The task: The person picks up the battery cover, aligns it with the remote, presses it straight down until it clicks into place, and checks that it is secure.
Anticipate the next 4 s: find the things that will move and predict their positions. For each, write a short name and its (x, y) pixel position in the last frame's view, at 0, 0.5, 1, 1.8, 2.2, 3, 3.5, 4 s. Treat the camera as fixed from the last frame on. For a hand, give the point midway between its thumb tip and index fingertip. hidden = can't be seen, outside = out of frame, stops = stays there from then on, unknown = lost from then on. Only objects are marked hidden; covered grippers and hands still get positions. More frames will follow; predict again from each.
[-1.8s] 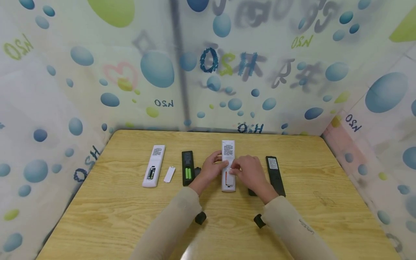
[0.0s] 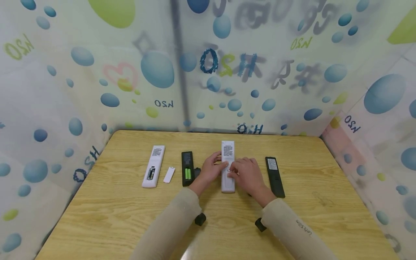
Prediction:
right hand: (227, 174) (228, 173) (231, 169) (229, 171) (228, 172) (228, 171) (227, 171) (239, 166)

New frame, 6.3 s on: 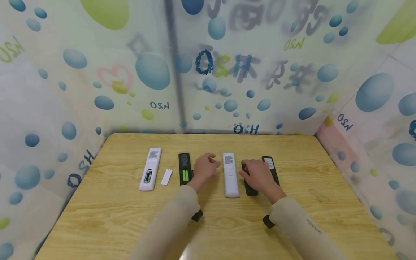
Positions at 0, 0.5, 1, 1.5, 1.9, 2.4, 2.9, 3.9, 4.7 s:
black remote control: (185, 170) (185, 170) (185, 170) (186, 170) (186, 170) (186, 170) (188, 169) (203, 166) (212, 171)
black battery cover: (193, 174) (193, 174) (193, 174) (193, 174) (196, 176) (197, 180) (200, 181) (216, 175) (224, 175)
left hand: (214, 159) (191, 151) (178, 152) (180, 156) (180, 157) (180, 157) (184, 156) (197, 150) (207, 154)
right hand: (237, 167) (219, 169) (203, 174) (195, 174) (192, 175) (192, 180) (194, 178) (210, 170) (219, 171)

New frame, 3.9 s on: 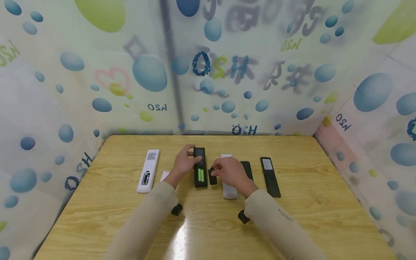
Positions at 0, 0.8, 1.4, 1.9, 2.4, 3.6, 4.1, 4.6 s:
black remote control: (200, 168) (210, 172) stops
black battery cover: (213, 176) (221, 176) (211, 178) (210, 179) (211, 182) stops
left hand: (195, 151) (205, 156) stops
right hand: (208, 172) (217, 172) (208, 173) (207, 173) (207, 176) (210, 173) stops

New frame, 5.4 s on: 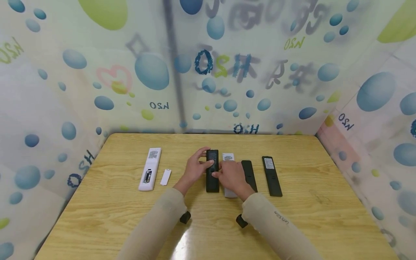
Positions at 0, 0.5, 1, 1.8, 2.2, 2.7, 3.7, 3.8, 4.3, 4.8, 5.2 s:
left hand: (208, 154) (208, 154) (208, 154) (208, 159) (208, 161) (208, 162) (204, 162) (201, 160) (174, 154) (147, 153) (144, 157)
right hand: (212, 174) (212, 175) (212, 173) (223, 172) (225, 172) (226, 172) (223, 172) (221, 171) (204, 173) (186, 175) (173, 174)

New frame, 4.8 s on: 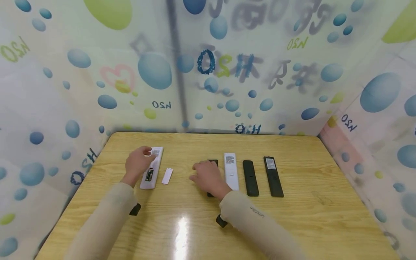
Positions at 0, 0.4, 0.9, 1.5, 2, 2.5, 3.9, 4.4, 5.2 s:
white remote control: (152, 168) (152, 167) (152, 168) (152, 167) (153, 166) (163, 159) (193, 167) stops
white battery cover: (167, 176) (167, 176) (167, 176) (167, 177) (165, 179) (171, 172) (202, 175) (193, 175) (192, 178)
left hand: (149, 152) (146, 156) (149, 159) (149, 159) (149, 156) (158, 148) (188, 154) stops
right hand: (188, 174) (174, 173) (166, 173) (164, 177) (162, 173) (168, 167) (198, 170) (189, 169) (190, 171)

